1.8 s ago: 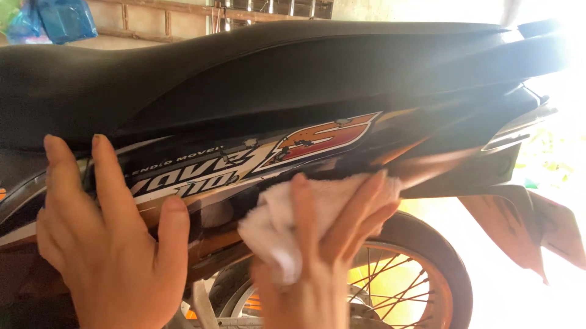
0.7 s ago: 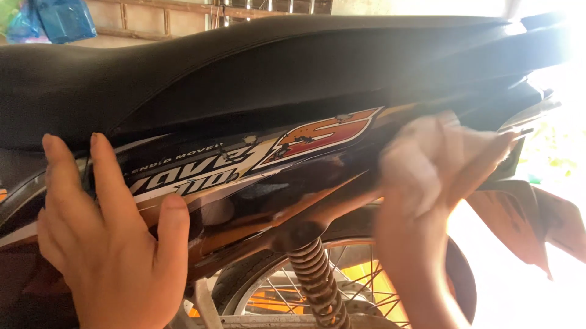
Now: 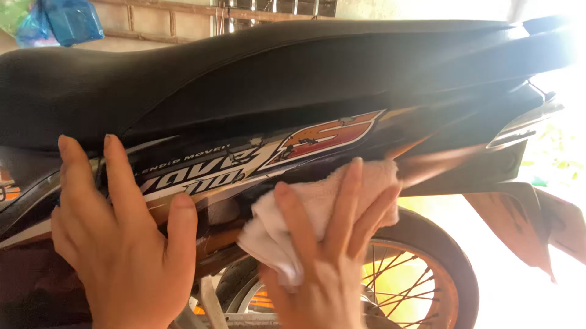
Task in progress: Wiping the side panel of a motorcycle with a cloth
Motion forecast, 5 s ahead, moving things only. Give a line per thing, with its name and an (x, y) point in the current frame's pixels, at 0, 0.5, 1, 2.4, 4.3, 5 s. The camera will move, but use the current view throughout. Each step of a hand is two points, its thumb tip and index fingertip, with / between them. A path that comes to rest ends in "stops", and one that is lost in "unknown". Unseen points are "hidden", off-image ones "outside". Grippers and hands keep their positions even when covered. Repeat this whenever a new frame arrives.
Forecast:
white cloth: (311, 215) (327, 209) (323, 213) (313, 212) (369, 195) (448, 158)
right hand: (306, 235)/(299, 201) (294, 237)/(317, 184) (294, 232)/(328, 183) (279, 251)/(284, 182) (437, 177)/(386, 169) (502, 153)/(485, 150)

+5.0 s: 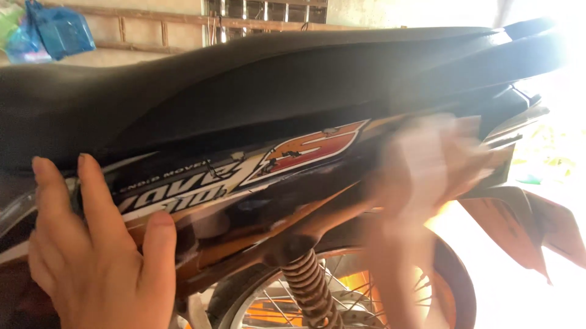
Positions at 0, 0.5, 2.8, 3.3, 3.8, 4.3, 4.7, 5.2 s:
white cloth: (430, 164) (381, 175) (382, 191) (355, 209) (284, 241) (289, 241) (344, 206) (343, 223)
left hand: (162, 219)/(86, 164) (166, 218)/(89, 160) (159, 218)/(81, 159) (159, 221)/(80, 163) (163, 222)/(84, 162) (161, 224)/(80, 165) (178, 236)/(108, 169) (301, 137)/(269, 66)
right hand: (482, 158)/(465, 155) (442, 132)/(423, 160) (388, 190)/(387, 169) (402, 194)/(392, 189) (275, 237)/(308, 194) (255, 276)/(283, 190) (307, 232)/(352, 156) (293, 318)/(351, 184)

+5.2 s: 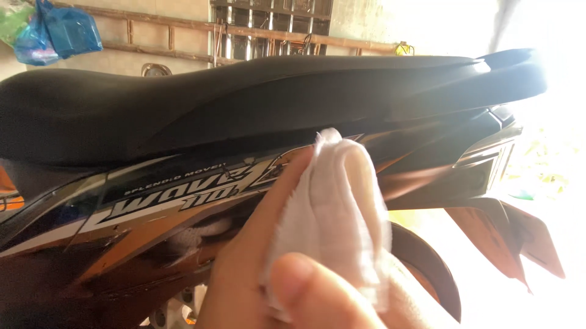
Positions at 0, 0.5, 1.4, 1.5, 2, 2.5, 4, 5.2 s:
white cloth: (334, 219) (147, 196) (141, 255) (116, 290) (139, 260) (138, 248) (127, 274) (106, 289)
left hand: (303, 152)/(277, 91) (172, 257)/(154, 184) (153, 285)/(149, 229) (141, 300)/(135, 270) (158, 276)/(146, 236) (154, 269)/(145, 223) (137, 279)/(135, 245) (112, 270)/(120, 263)
right hand: (293, 292)/(340, 190) (306, 230)/(358, 153) (303, 241)/(357, 150) (307, 242)/(351, 157) (306, 240)/(369, 148) (306, 240)/(368, 152) stops

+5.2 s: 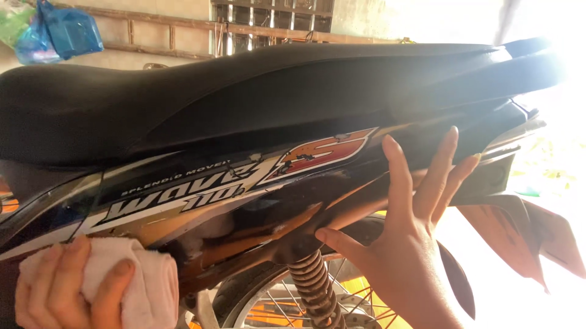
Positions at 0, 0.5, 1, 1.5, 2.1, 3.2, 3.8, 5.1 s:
white cloth: (114, 279) (146, 241) (151, 232) (118, 281) (162, 225) (142, 240) (108, 282) (147, 236)
left hand: (120, 260)/(129, 253) (158, 271)/(145, 215) (170, 241)/(148, 206) (136, 256)/(135, 252) (173, 257)/(161, 198) (157, 285)/(128, 217) (119, 271)/(117, 256) (148, 256)/(145, 206)
right hand: (322, 230)/(389, 140) (323, 234)/(382, 138) (325, 233)/(379, 138) (326, 235)/(380, 139) (328, 233)/(381, 142) (334, 226)/(383, 142) stops

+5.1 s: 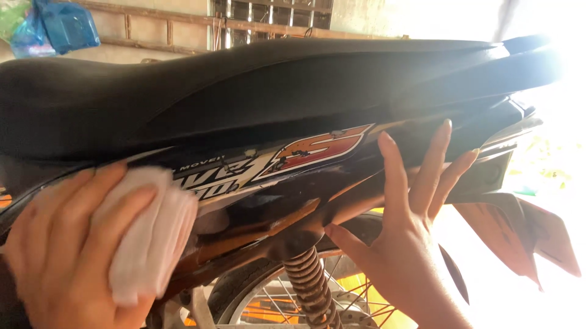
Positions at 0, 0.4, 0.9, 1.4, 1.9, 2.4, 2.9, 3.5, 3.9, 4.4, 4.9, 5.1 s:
white cloth: (146, 230) (144, 234) (101, 281) (115, 243) (135, 230) (99, 275) (114, 246) (110, 266) (108, 270) (111, 264) (155, 225) (106, 269)
left hand: (148, 250)/(144, 201) (164, 262)/(141, 202) (125, 253)/(112, 253) (141, 255)/(115, 219) (143, 263)/(130, 200) (135, 252)/(103, 245) (143, 236)/(106, 213) (134, 245)/(109, 230) (133, 249)/(108, 239) (109, 251)/(107, 229) (154, 261)/(148, 191) (96, 254)/(101, 243)
right hand: (334, 222)/(384, 136) (334, 222)/(382, 135) (335, 222)/(384, 138) (327, 232)/(367, 134) (332, 230)/(366, 138) (335, 228)/(372, 137) (335, 227)/(372, 137) (335, 225)/(371, 136) (335, 225)/(374, 135) stops

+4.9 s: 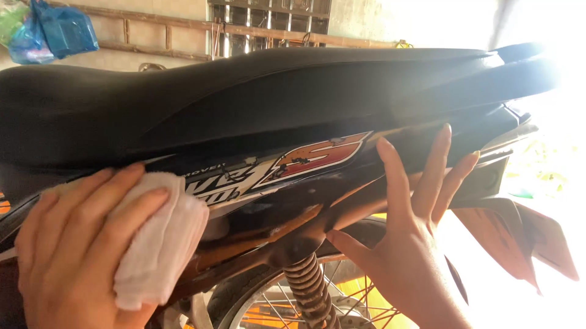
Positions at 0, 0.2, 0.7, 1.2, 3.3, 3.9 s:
white cloth: (157, 236) (107, 280) (142, 237) (127, 261) (12, 233) (34, 249)
left hand: (156, 272)/(151, 202) (97, 265)/(102, 253) (144, 254)/(132, 201) (152, 266)/(119, 234) (15, 197)/(19, 214) (87, 234)/(67, 193)

